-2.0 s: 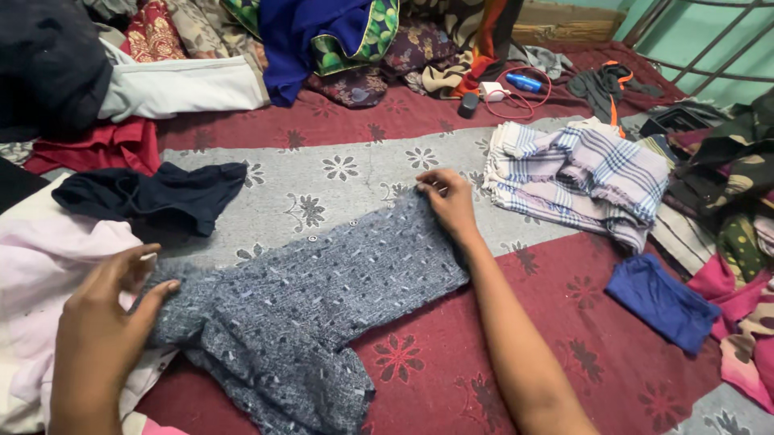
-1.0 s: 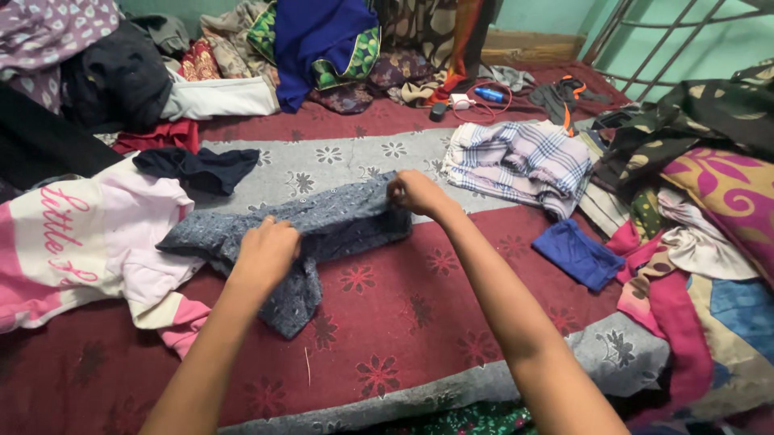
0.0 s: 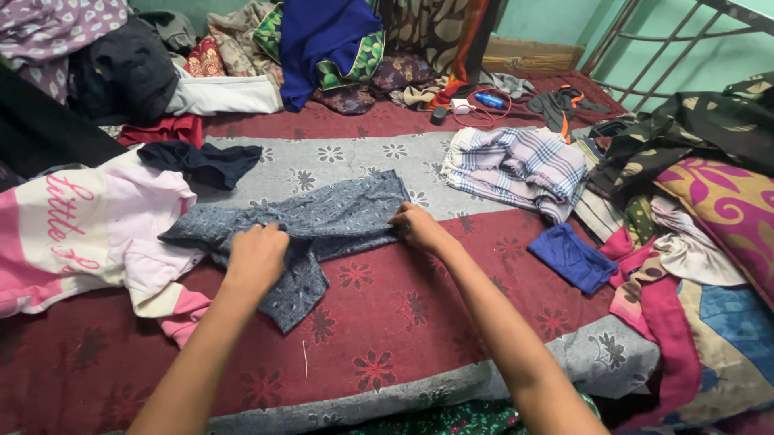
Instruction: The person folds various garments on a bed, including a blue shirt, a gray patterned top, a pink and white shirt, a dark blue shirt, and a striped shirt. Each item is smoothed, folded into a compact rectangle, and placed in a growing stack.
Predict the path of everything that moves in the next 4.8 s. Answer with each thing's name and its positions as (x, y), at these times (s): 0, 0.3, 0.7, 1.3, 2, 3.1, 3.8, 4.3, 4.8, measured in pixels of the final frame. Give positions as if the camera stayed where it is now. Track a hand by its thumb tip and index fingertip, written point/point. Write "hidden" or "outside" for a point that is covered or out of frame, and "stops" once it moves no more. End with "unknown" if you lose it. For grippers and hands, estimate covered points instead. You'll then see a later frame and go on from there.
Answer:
blue-gray patterned shirt: (300, 230) (290, 227) (294, 225) (292, 225) (313, 206) (336, 229) stops
left hand: (276, 249)/(277, 245) (338, 271)/(310, 263) (310, 273)/(301, 261) (286, 270)/(288, 260) (182, 174)/(193, 122) (270, 226)/(250, 238) (278, 208)/(263, 216) (270, 203)/(260, 213) (282, 208)/(268, 218)
right hand: (404, 230)/(390, 221) (407, 229)/(394, 223) (405, 232)/(397, 230) (404, 233)/(397, 228) (427, 157)/(420, 143) (450, 242)/(435, 227) (294, 280)/(306, 267) (291, 278)/(307, 273) (300, 277)/(310, 273)

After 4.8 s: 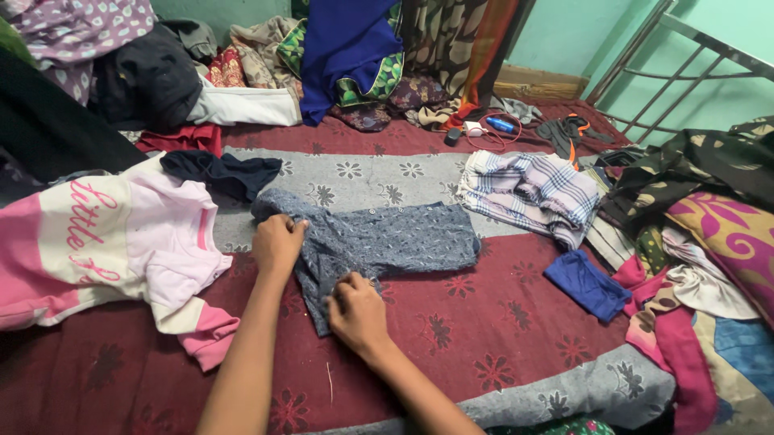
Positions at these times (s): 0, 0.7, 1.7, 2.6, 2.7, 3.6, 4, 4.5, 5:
blue-gray patterned shirt: (357, 244) (365, 253) (343, 234) (427, 235) (426, 236) (397, 241) (406, 242) (388, 267) (346, 259)
left hand: (306, 224)/(291, 233) (297, 237)/(277, 247) (294, 260)/(289, 256) (391, 260)/(383, 231) (398, 260)/(390, 237) (344, 256)/(335, 247) (346, 259)/(329, 243) (325, 248)/(307, 244) (368, 272)/(344, 267)
right hand: (328, 296)/(337, 292) (312, 345)/(327, 297) (345, 215)/(347, 203) (329, 282)/(348, 249) (330, 279)/(346, 252) (351, 265)/(351, 247) (358, 249)/(368, 222) (335, 266)/(339, 240) (375, 259)/(357, 253)

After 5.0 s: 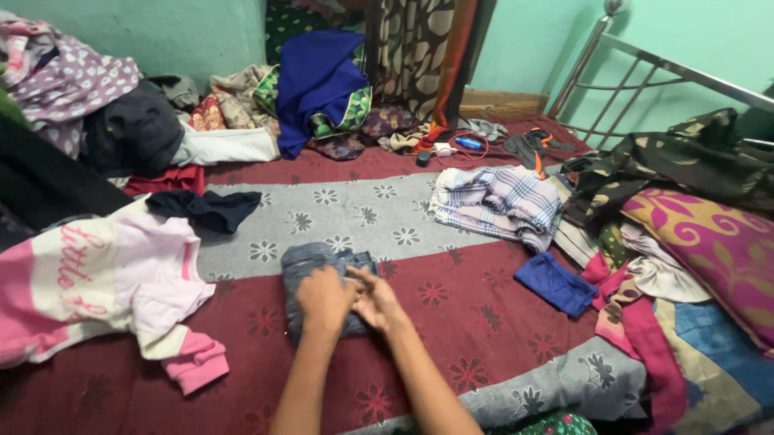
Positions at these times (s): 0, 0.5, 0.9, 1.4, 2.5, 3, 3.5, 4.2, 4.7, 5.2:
blue-gray patterned shirt: (324, 268) (352, 288) (351, 291) (345, 291) (359, 281) stops
left hand: (350, 283)/(328, 280) (337, 282)/(332, 253) (341, 301)/(326, 263) (317, 270)/(317, 265) outside outside outside (379, 309)/(362, 270) (373, 313)/(360, 271) (386, 319)/(366, 281)
right hand: (359, 273)/(343, 269) (370, 291)/(384, 262) (375, 296)/(382, 273) (373, 295)/(379, 274) outside outside (138, 352)/(137, 320) (376, 297)/(381, 266) (359, 271)/(349, 255) (323, 282)/(310, 266)

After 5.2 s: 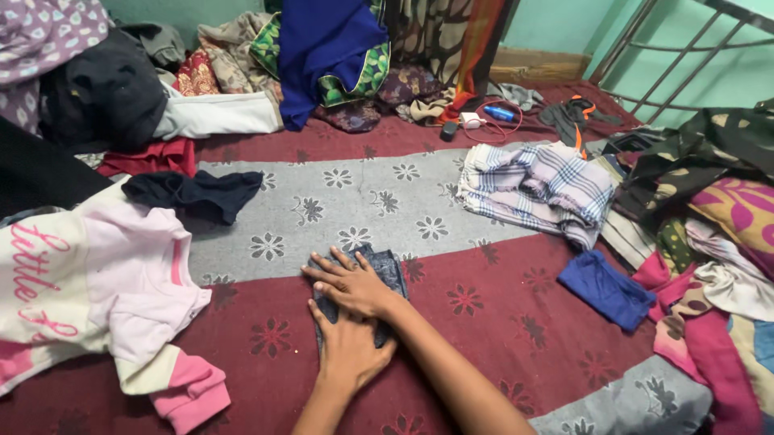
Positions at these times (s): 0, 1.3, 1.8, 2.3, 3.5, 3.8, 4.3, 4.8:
blue-gray patterned shirt: (369, 275) (380, 290) (630, 233) (623, 286) (626, 295) stops
pink and white sweatshirt: (73, 284) (73, 284) (73, 284) (73, 284) (73, 284) (63, 300) (80, 280) (446, 295)
left hand: (394, 336)/(370, 291) (365, 283)/(365, 267) (582, 243)/(594, 208) (557, 303)/(547, 288) (213, 348)/(150, 322) (179, 331)/(162, 321) (203, 302)/(190, 302) (532, 332)/(524, 310)
right hand: (320, 292)/(306, 271) (393, 299)/(394, 275) (651, 261)/(638, 231) (635, 296)/(696, 292) (286, 302)/(290, 266) (256, 296)/(257, 278) (291, 278)/(271, 286) (337, 241)/(343, 221)

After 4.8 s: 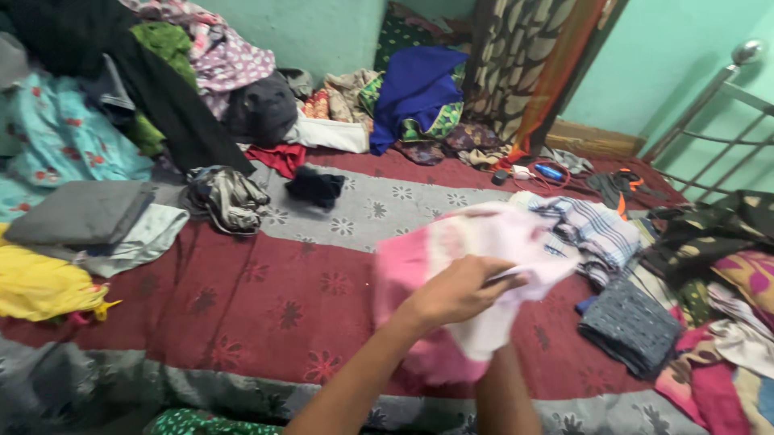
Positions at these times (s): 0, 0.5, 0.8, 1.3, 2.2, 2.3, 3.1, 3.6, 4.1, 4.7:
pink and white sweatshirt: (466, 278) (409, 248) (396, 252) (402, 253) (405, 267) (406, 268) (403, 274) (403, 270) (395, 270) (399, 265)
left hand: (517, 283)/(517, 276) (337, 240)/(338, 233) (324, 294)/(340, 273) (341, 304)/(355, 291) (336, 258)/(332, 280) (337, 272)/(336, 283) (401, 297)/(398, 265) (402, 296)/(394, 269) (344, 252)/(361, 223) (343, 210)/(352, 204)
right hand: (389, 234)/(396, 221) (427, 230)/(431, 214) (455, 267)/(464, 244) (461, 297)/(450, 277) (482, 294)/(476, 291) (483, 298)/(476, 294) (418, 253)/(416, 242) (581, 223)/(588, 188) (412, 243)/(409, 225) (466, 217)/(479, 184)

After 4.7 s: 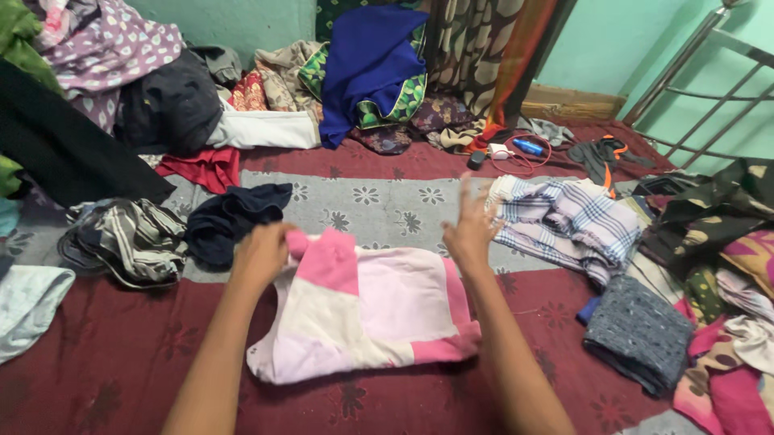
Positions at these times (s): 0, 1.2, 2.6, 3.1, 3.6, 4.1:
pink and white sweatshirt: (363, 308) (366, 328) (364, 320) (368, 321) stops
left hand: (285, 240)/(297, 229) (292, 344)/(300, 330) (352, 301)/(342, 276) (336, 313)/(337, 281) (338, 318)/(339, 283) (303, 318)/(265, 320)
right hand: (442, 227)/(454, 187) (435, 294)/(432, 275) (439, 298)/(432, 276) (386, 306)/(400, 272) (408, 304)/(424, 274) (344, 339)/(363, 295)

